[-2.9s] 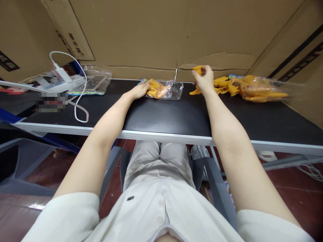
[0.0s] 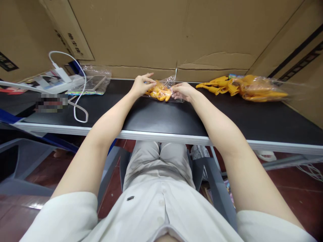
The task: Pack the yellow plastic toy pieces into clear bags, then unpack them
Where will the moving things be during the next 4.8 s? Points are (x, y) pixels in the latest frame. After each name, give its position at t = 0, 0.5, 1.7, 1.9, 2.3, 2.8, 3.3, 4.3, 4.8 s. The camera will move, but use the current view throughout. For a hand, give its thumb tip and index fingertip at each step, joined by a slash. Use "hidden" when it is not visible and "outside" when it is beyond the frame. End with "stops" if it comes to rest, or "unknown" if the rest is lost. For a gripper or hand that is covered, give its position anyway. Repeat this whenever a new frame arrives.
clear bag of yellow toy pieces: (160, 91) (159, 91) (162, 93) (164, 94) (165, 97) (165, 98) (163, 98) stops
left hand: (155, 86)/(156, 83) (156, 82)/(155, 78) (155, 86)/(156, 84) (154, 83)/(156, 83) (153, 77)/(153, 75) (151, 84)/(152, 78) (154, 88)/(153, 86) (152, 85)/(151, 83) (151, 88)/(151, 85)
right hand: (170, 91)/(171, 88) (166, 93)/(167, 89) (180, 85)/(181, 87) (182, 84)/(182, 86) (184, 84)/(186, 84) (182, 89)/(182, 86) (180, 89)/(180, 87) (178, 88)/(179, 86) (179, 90)/(178, 87)

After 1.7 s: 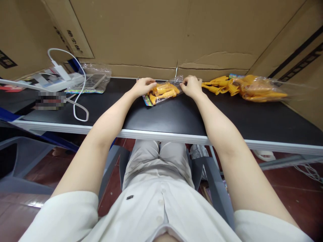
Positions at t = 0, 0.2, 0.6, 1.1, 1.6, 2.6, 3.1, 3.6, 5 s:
clear bag of yellow toy pieces: (163, 92) (164, 93) (165, 96) (165, 98) (164, 97) (162, 98) (162, 99) (162, 100) (176, 83)
left hand: (155, 86)/(157, 83) (154, 82)/(156, 82) (153, 76)/(154, 74) (152, 83)/(152, 77) (154, 87)/(153, 85) (152, 84)/(151, 82) (151, 87)/(151, 84) (148, 90)/(150, 89) (157, 69)/(157, 71)
right hand: (181, 85)/(181, 87) (183, 83)/(182, 85) (184, 84)/(186, 84) (182, 89)/(182, 86) (181, 89)/(181, 86) (178, 87)/(179, 85) (179, 90)/(178, 86) (181, 88)/(178, 89) (188, 75)/(187, 75)

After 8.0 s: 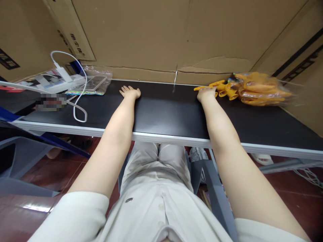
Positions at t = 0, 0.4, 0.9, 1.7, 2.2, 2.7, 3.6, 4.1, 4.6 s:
clear bag with colorful header: (93, 81) (93, 81) (110, 81) (155, 86) (154, 87) (153, 88) (154, 89) (155, 90) (144, 90)
yellow plastic toy horn: (204, 89) (204, 89) (204, 89) (204, 89) (198, 90) (193, 85) (181, 93) (176, 93) (170, 96)
left hand: (138, 90)/(127, 87) (122, 89)/(109, 85) (130, 92)/(123, 88) (144, 89)/(144, 95) (145, 92)/(144, 94) (146, 92)/(145, 93) (144, 92)/(144, 94) (146, 93)/(146, 93) (157, 95)/(157, 97)
right hand: (201, 93)/(202, 90) (200, 91)/(202, 90) (202, 92)/(201, 92) (200, 94)/(199, 92) (196, 91)/(199, 88) (192, 91)/(197, 88) (182, 97)/(184, 93) (175, 98)/(177, 92) (172, 100)/(172, 95)

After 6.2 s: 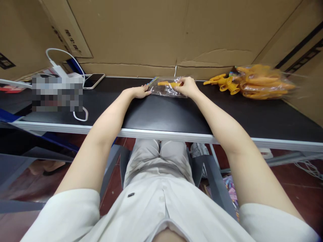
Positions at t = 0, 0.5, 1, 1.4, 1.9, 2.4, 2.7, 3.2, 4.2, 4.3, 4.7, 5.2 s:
clear bag with colorful header: (164, 87) (166, 89) (165, 88) (164, 88) (163, 89) (161, 87) (157, 87) (159, 87) (159, 87) (159, 87) (161, 89) (165, 91)
yellow plastic toy horn: (170, 84) (161, 90) (159, 90) (156, 89) (156, 89) (149, 89) (146, 89) (147, 88) (148, 88) (148, 88) (150, 91) (156, 93)
yellow plastic toy horn: hidden hidden hidden hidden hidden (221, 82) (213, 84) (211, 84) (182, 85) (180, 86) (172, 88) (164, 87)
right hand: (171, 90)/(174, 85) (163, 97)/(166, 91) (162, 97)/(165, 91) (162, 97)/(164, 88) (165, 95)/(166, 87) (216, 80)/(215, 74) (219, 84)/(221, 77) (217, 86)/(219, 77) (186, 89)/(183, 83) (183, 91)/(180, 84) (175, 95)/(174, 88) (173, 95)/(172, 92)

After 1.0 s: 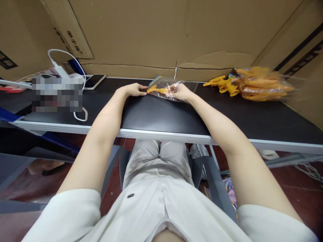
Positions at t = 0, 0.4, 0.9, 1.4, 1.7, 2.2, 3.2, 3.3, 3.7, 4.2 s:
clear bag with colorful header: (166, 89) (164, 89) (163, 90) (161, 88) (157, 88) (159, 88) (159, 88) (160, 88) (161, 91) (165, 92)
yellow plastic toy horn: (159, 91) (157, 90) (156, 90) (150, 90) (146, 90) (148, 89) (148, 89) (148, 89) (151, 92) (157, 94)
yellow plastic toy horn: hidden hidden hidden (220, 83) (213, 85) (210, 86) (182, 86) (180, 88) (173, 89) (165, 88)
left hand: (146, 95)/(149, 88) (143, 93)/(150, 87) (144, 93)/(152, 89) (139, 89)/(142, 87) (136, 88)/(140, 87) (137, 91)/(144, 86) (138, 91)/(143, 87) (138, 91)/(143, 87) (141, 91)/(148, 89) (147, 93)/(154, 92)
right hand: (162, 98)/(165, 92) (162, 98)/(164, 89) (165, 96)/(166, 88) (215, 82)/(215, 76) (219, 85)/(221, 79) (216, 88)/(219, 79) (186, 91)/(183, 84) (183, 92)/(180, 85) (175, 96)/(174, 90) (173, 96)/(172, 93)

